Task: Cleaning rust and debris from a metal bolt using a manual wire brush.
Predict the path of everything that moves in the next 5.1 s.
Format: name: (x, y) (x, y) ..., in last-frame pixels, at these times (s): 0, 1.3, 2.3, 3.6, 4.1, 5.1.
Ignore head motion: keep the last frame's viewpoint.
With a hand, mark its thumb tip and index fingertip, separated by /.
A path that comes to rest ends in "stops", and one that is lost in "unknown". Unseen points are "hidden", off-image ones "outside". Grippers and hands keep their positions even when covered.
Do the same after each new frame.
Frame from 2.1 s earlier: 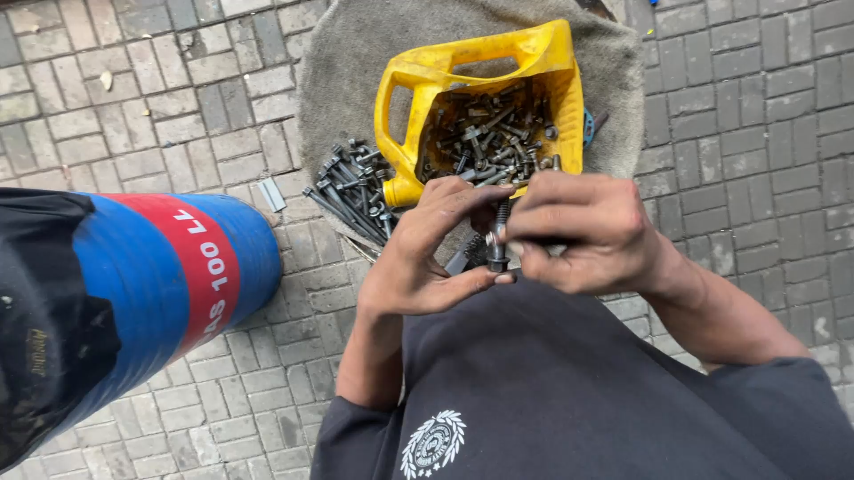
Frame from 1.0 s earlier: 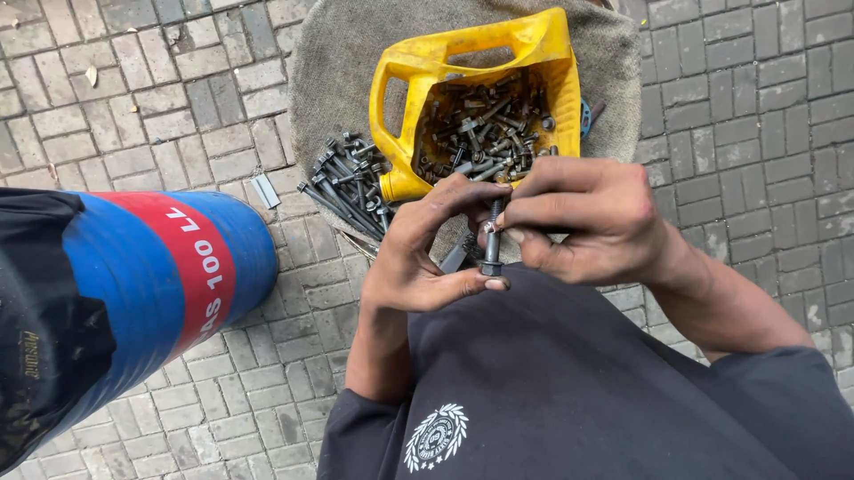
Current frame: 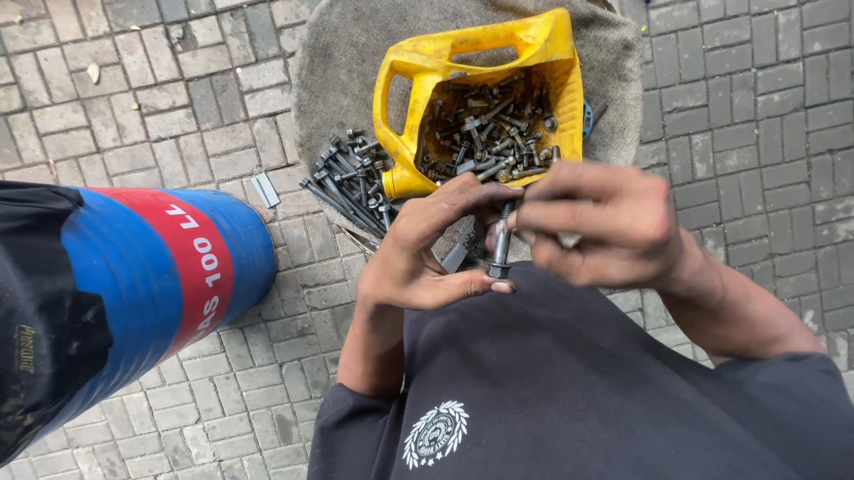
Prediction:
dark flanged metal bolt: (502, 244) (507, 245) (509, 234) (544, 205) (515, 209) (428, 241)
small metal scraping tool: (528, 231) (507, 217) (514, 236) (567, 170) (561, 196) hidden
left hand: (511, 289)/(517, 191) (519, 283)/(502, 190) (521, 281)/(512, 185) (557, 242)/(547, 161) (532, 243)/(516, 168) (411, 264)/(423, 229)
right hand: (529, 230)/(517, 216) (507, 214)/(505, 205) (512, 241)/(511, 231) (574, 177)/(573, 160) (566, 187)/(565, 177) (467, 439)/(461, 427)

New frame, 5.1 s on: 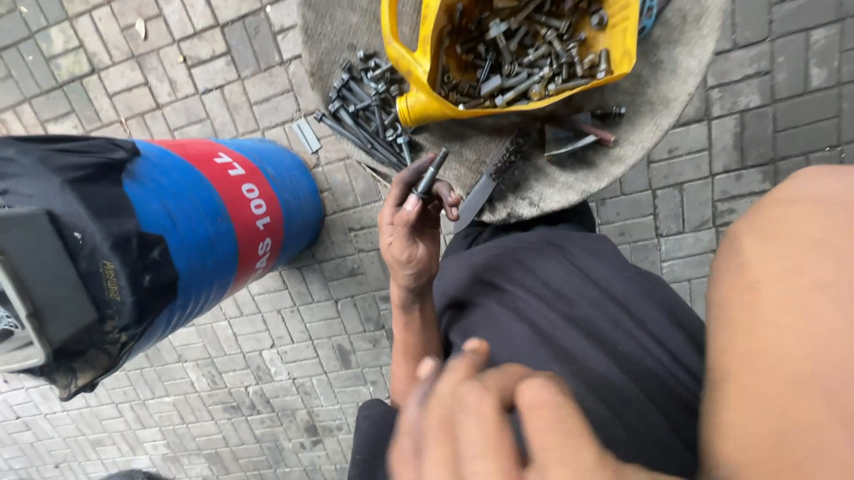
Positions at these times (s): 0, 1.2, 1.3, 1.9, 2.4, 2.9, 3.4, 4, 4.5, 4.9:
dark flanged metal bolt: (431, 175) (528, 166) (510, 178) (525, 154) (513, 157) (516, 163) (520, 168) (520, 171) (520, 175) (532, 142)
left hand: (412, 201)/(426, 162) (485, 197)/(464, 168) (495, 195)/(479, 167) (495, 190)/(484, 171) (493, 189)/(484, 171) (493, 188)/(482, 176) (491, 196)/(481, 179) stops
right hand: (426, 382)/(424, 369) (521, 168)/(522, 159) (509, 180)/(510, 175) (516, 162)/(519, 161) (507, 160)/(506, 158) (496, 168)/(495, 170) (521, 170)/(516, 161) (515, 168)/(514, 170) (518, 169)/(518, 173) (519, 153)/(522, 157)

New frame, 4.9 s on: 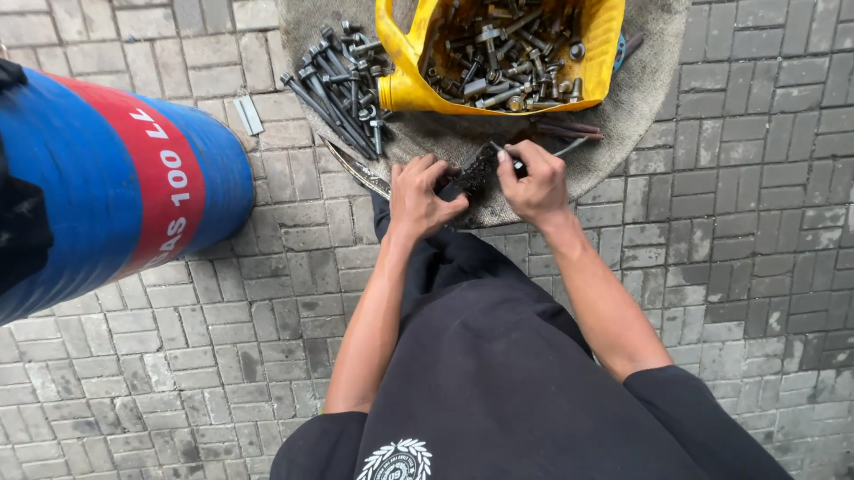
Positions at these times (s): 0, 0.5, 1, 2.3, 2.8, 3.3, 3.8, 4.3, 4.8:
dark flanged metal bolt: (507, 156) (481, 192) (503, 180) (469, 210) (511, 166) (519, 183) (499, 187) (512, 170) (518, 162)
right hand: (493, 164)/(495, 169) (482, 187)/(485, 188) (496, 177)/(495, 178) (468, 199)/(472, 204) (491, 170)/(494, 170) (509, 177)/(509, 177) (491, 182)/(491, 184) (505, 168)/(504, 172) (505, 166)/(505, 166)

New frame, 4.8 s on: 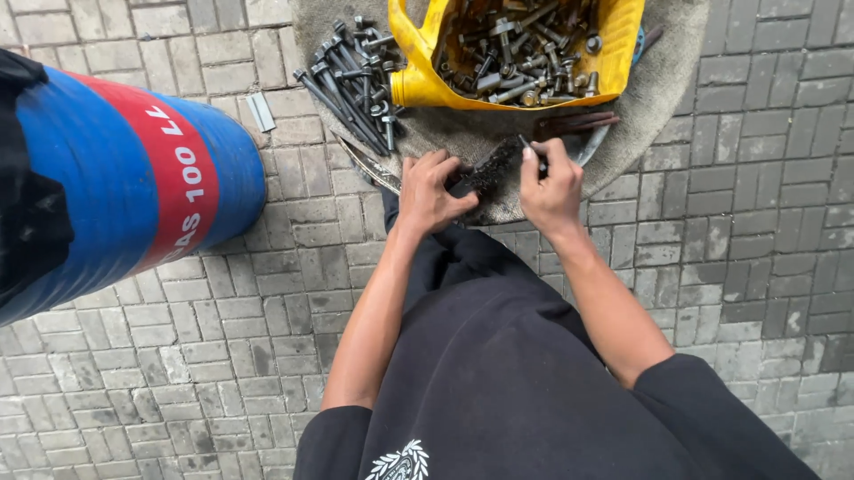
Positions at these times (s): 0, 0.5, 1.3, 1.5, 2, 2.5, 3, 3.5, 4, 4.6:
dark flanged metal bolt: (532, 153) (523, 172) (514, 168) (514, 163) (525, 147) (512, 166) (503, 172) (520, 158) (540, 149) (517, 165)
right hand: (518, 157)/(519, 158) (513, 173)/(512, 174) (506, 168)/(504, 169) (507, 161)/(508, 160) (519, 150)/(519, 150) (508, 167)/(503, 165) (497, 176)/(492, 173) (512, 162)/(508, 158) (524, 155)/(519, 152) (511, 167)/(510, 165)

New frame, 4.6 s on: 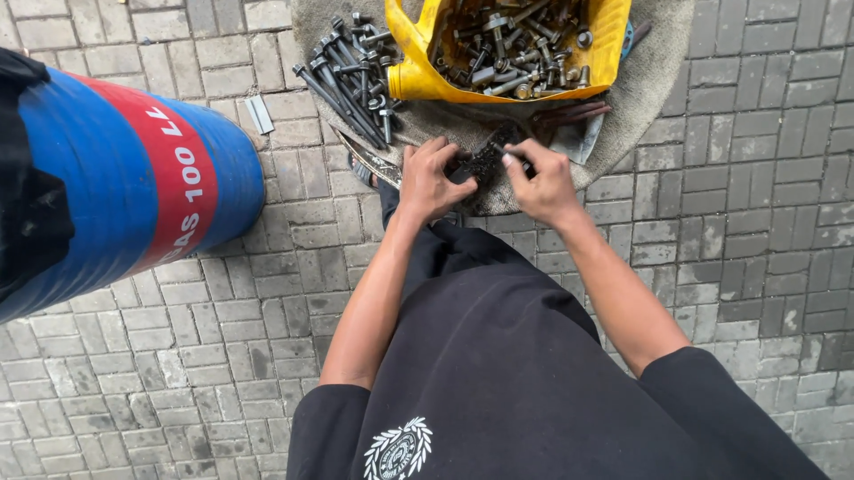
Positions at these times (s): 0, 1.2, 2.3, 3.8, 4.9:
dark flanged metal bolt: (514, 157) (514, 199) (457, 163) (411, 115) (427, 134)
wire brush with grey handle: (482, 157) (478, 158) (463, 123) (467, 163) (601, 133)
left hand: (475, 184)/(464, 166) (472, 184)/(464, 163) (447, 131)/(460, 132) (405, 125)/(424, 143) (421, 144)/(432, 171)
right hand: (508, 160)/(507, 158) (531, 191)/(514, 184) (468, 185)/(472, 163) (436, 187)/(445, 174) (632, 145)/(634, 92)

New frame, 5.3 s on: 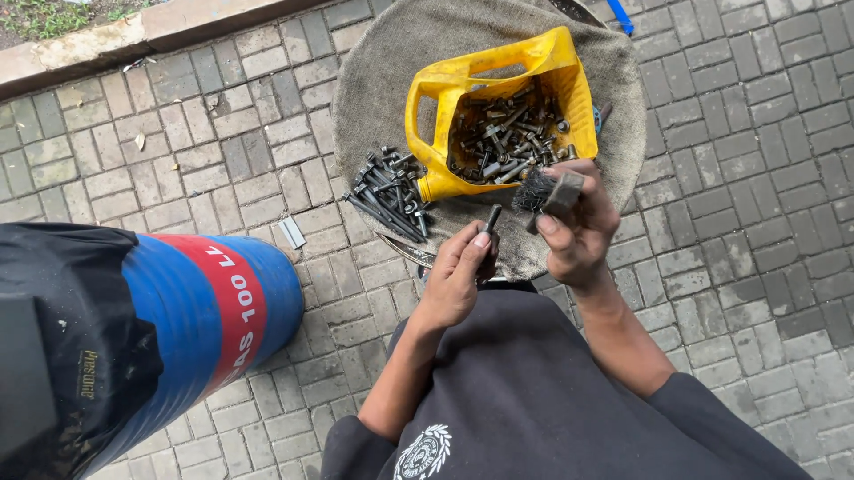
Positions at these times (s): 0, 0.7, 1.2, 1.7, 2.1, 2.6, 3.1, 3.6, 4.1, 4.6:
dark flanged metal bolt: (490, 225) (491, 223) (490, 222) (479, 217) (479, 224) (462, 221) (466, 223) (477, 241) (484, 246) (474, 246)
wire brush with grey handle: (551, 197) (540, 219) (577, 208) (527, 214) (514, 205) (490, 201) (494, 204) (510, 225) (517, 218) (507, 209)
left hand: (484, 235)/(495, 258) (488, 229)/(498, 252) (487, 229)/(500, 250) (474, 229)/(489, 253) (470, 234)/(489, 262) (462, 237)/(482, 267) (464, 241)/(483, 268) (474, 250)/(484, 272) (482, 265)/(492, 279) (472, 262)/(483, 265)
right hand: (545, 216)/(552, 177) (572, 190)/(532, 203) (613, 182)/(573, 195) (547, 186)/(529, 204) (529, 178)/(515, 196) (517, 183)/(505, 199) (519, 191)/(502, 203) (538, 217)/(507, 215) (541, 203)/(510, 210) (537, 197)/(513, 205)

